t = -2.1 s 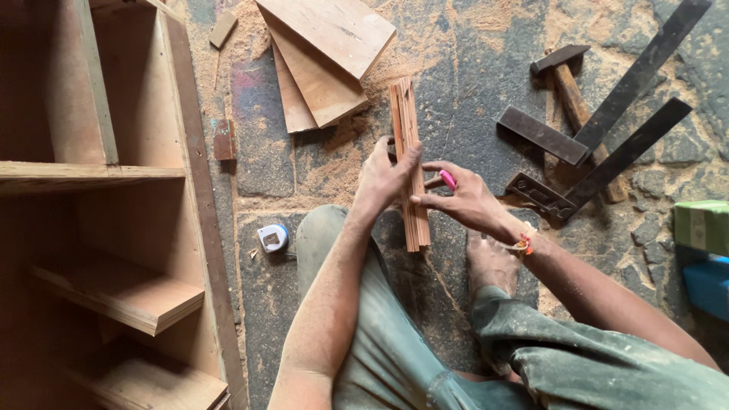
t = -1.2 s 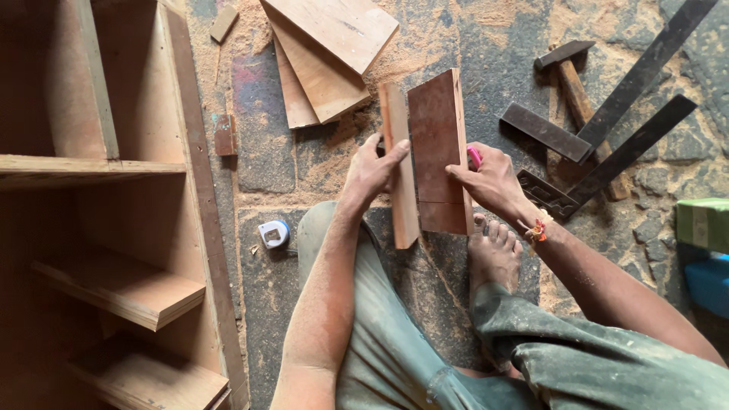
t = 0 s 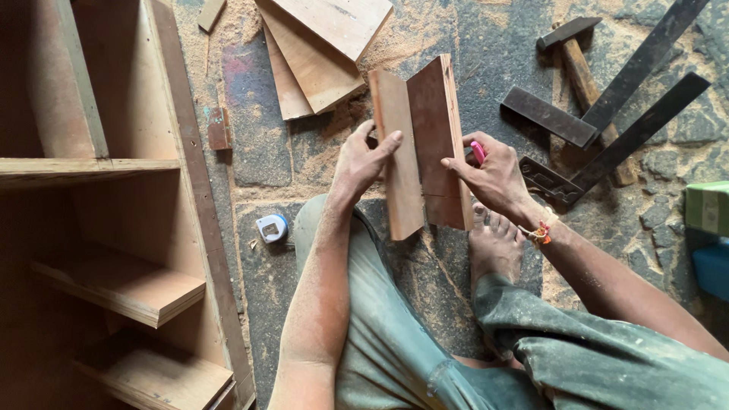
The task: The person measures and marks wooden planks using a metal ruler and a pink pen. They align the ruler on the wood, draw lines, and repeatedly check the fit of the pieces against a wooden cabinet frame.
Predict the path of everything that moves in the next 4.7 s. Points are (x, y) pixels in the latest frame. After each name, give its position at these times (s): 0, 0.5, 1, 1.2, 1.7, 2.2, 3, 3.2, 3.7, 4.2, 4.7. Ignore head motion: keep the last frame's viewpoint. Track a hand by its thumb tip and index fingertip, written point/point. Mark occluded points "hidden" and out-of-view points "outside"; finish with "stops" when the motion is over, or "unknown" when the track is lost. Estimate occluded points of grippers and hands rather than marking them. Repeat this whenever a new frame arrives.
plain light-brown plywood plank: (396, 155) (415, 152) (413, 152) (414, 151) (414, 151) (414, 153) (409, 153) (409, 152) (411, 153) (410, 152) (397, 155)
reddish plywood plank with printed lettering: (441, 143) (436, 146) (426, 149) (427, 148) (433, 147) (442, 144) (454, 142) (450, 142) (437, 143) (441, 133) (424, 144)
pink pen: (478, 151) (475, 159) (472, 185) (469, 193) (476, 191) (492, 191) (506, 182) (503, 182) (476, 196) (478, 199) (438, 215)
left hand: (400, 136)/(376, 120) (421, 139)/(400, 121) (419, 142)/(399, 122) (422, 142)/(398, 122) (422, 142)/(397, 121) (420, 144)/(400, 125) (416, 144)/(399, 123) (417, 143)/(401, 123) (418, 143)/(401, 122) (417, 142)/(396, 122) (407, 143)/(395, 125)
right hand: (447, 159)/(458, 151) (440, 170)/(445, 150) (437, 203)/(437, 177) (436, 216)/(438, 183) (442, 216)/(443, 182) (464, 206)/(460, 184) (478, 196)/(479, 185) (472, 200)/(478, 184) (444, 209)/(458, 179) (461, 195)/(474, 180) (422, 212)/(438, 189)

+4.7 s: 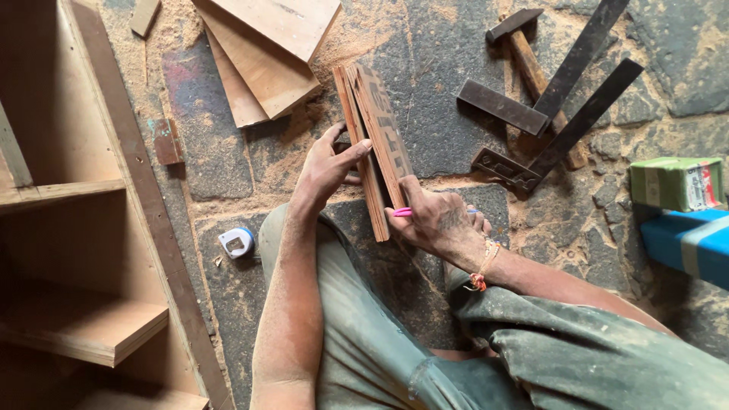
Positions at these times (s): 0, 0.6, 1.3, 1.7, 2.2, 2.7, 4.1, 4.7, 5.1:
plain light-brown plywood plank: (360, 155) (367, 153) (361, 155) (332, 160) (385, 135) (435, 110) (418, 132) (395, 138) (403, 135)
pink pen: (406, 212) (423, 201) (424, 198) (433, 188) (465, 178) (501, 156) (470, 157) (433, 178) (442, 178)
left hand: (368, 142)/(355, 125) (374, 141)/(354, 123) (359, 142)/(353, 141) (309, 144)/(309, 151) (337, 132)/(351, 111) (372, 135)/(358, 121) (387, 140)/(374, 126) (402, 142)/(369, 120) (403, 142)/(372, 117)
right hand: (390, 211)/(403, 186) (411, 201)/(415, 161) (396, 202)/(411, 159) (404, 189)/(418, 148) (421, 192)/(418, 164) (458, 160)/(463, 139) (440, 168)/(441, 148) (402, 195)/(405, 151) (413, 208)/(413, 152)

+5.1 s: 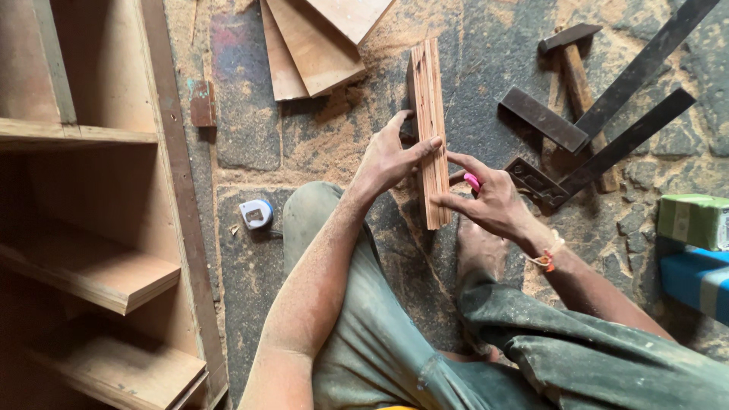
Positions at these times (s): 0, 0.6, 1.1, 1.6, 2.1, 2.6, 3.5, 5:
plain light-brown plywood plank: (439, 133) (439, 131) (446, 127) (457, 127) (452, 128) (452, 129) (514, 93) (491, 128)
pink pen: (472, 181) (462, 208) (494, 188) (513, 179) (494, 186) (484, 190) (607, 164) (535, 141)
left hand: (438, 140)/(409, 111) (441, 145)/(408, 107) (435, 147)/(410, 112) (431, 146)/(407, 112) (432, 147)/(407, 115) (438, 148)/(409, 116) (403, 111)/(388, 83) (415, 131)/(388, 112)
right hand: (438, 206)/(446, 151) (444, 226)/(452, 154) (461, 207)/(462, 159) (481, 197)/(480, 159) (463, 206)/(472, 154) (457, 202)/(468, 161) (548, 160)/(549, 125) (499, 147)/(497, 146)

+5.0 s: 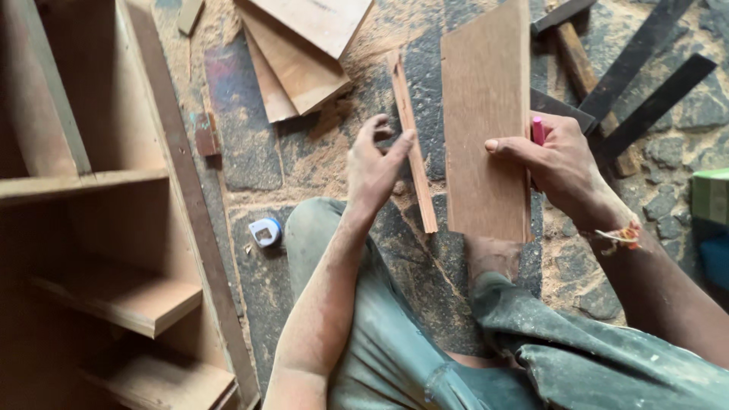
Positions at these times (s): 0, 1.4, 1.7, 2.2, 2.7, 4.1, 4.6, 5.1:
plain light-brown plywood plank: (487, 123) (439, 131) (440, 130) (437, 112) (445, 130) (442, 121) stops
reddish plywood plank with printed lettering: (413, 143) (425, 137) (426, 136) (422, 121) (429, 139) (426, 131) stops
pink pen: (536, 132) (485, 151) (458, 177) (478, 172) (576, 110) (490, 172) (490, 181) (492, 174)
left hand: (410, 134)/(383, 116) (439, 137)/(416, 117) (438, 135)/(416, 119) (411, 72)/(398, 43) (414, 81)/(400, 55) (420, 79)/(408, 70) (417, 78)/(407, 76) (416, 78)/(407, 77)
right hand: (497, 143)/(497, 140) (456, 160)/(447, 136) (433, 193)/(455, 151) (459, 186)/(464, 139) (609, 86)/(561, 98) (453, 148)/(454, 143) (455, 150)/(454, 149) (454, 145)/(455, 142)

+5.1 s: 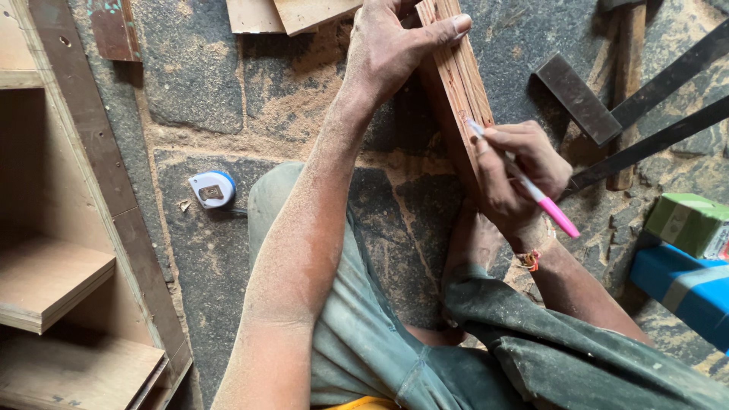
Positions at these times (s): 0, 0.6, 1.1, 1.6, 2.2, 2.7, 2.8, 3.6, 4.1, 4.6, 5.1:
plain light-brown plywood plank: (474, 96) (473, 95) (469, 85) (501, 92) (467, 102) (484, 45) stops
reddish plywood plank with printed lettering: (452, 102) (452, 103) (446, 88) (449, 88) (402, 72) (417, 88) (432, 101) (440, 149) (432, 159) (442, 156) (449, 146)
pink pen: (525, 180) (531, 179) (495, 171) (488, 163) (474, 156) (492, 166) (492, 171) (548, 190) (482, 135) (576, 149) (544, 67)
smaller metal try square: (621, 159) (621, 159) (621, 159) (621, 159) (621, 159) (621, 159) (621, 159) (641, 153) (601, 86) (569, 86) (580, 80)
left hand: (459, 28)/(436, 17) (458, 27)/(433, 11) (479, 54)/(396, 17) (501, 107)/(454, 12) (405, 46)/(401, 39) (418, 42)/(405, 38) (435, 72)/(410, 48) (453, 98)/(440, 18) (450, 72)/(459, 60) (438, 63)/(449, 54) (450, 91)/(446, 68)
right hand: (489, 134)/(492, 130) (499, 132)/(500, 133) (461, 154)/(486, 125) (452, 153)/(483, 121) (462, 148)/(496, 115) (478, 136)/(476, 130) (478, 139)/(473, 135) (543, 173)/(547, 171) (478, 81)/(489, 89) (535, 125)/(555, 99) (516, 92)/(521, 68)

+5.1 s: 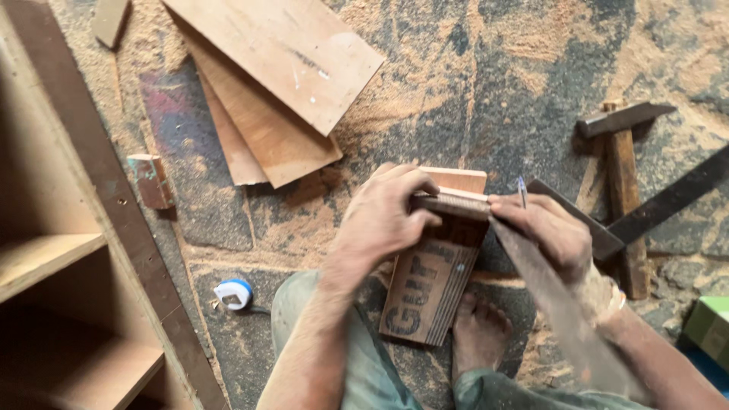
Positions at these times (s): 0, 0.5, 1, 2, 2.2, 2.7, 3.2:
pink pen: (523, 196) (521, 198) (520, 197) (520, 197) (520, 197) (520, 196) (608, 317)
smaller metal try square: (526, 262) (522, 251) (523, 250) (521, 249) (521, 253) (525, 255) (541, 260)
left hand: (432, 214)/(427, 192) (431, 216)/(419, 192) (431, 216)/(418, 194) (429, 216)/(414, 189) (445, 215)/(434, 181) (448, 212)/(452, 178) (461, 193)/(460, 167)
right hand: (497, 218)/(498, 198) (496, 242)/(495, 207) (492, 241)/(495, 206) (484, 254)/(494, 209) (482, 260)/(494, 209) (493, 238)/(498, 206) (569, 252)/(574, 231)

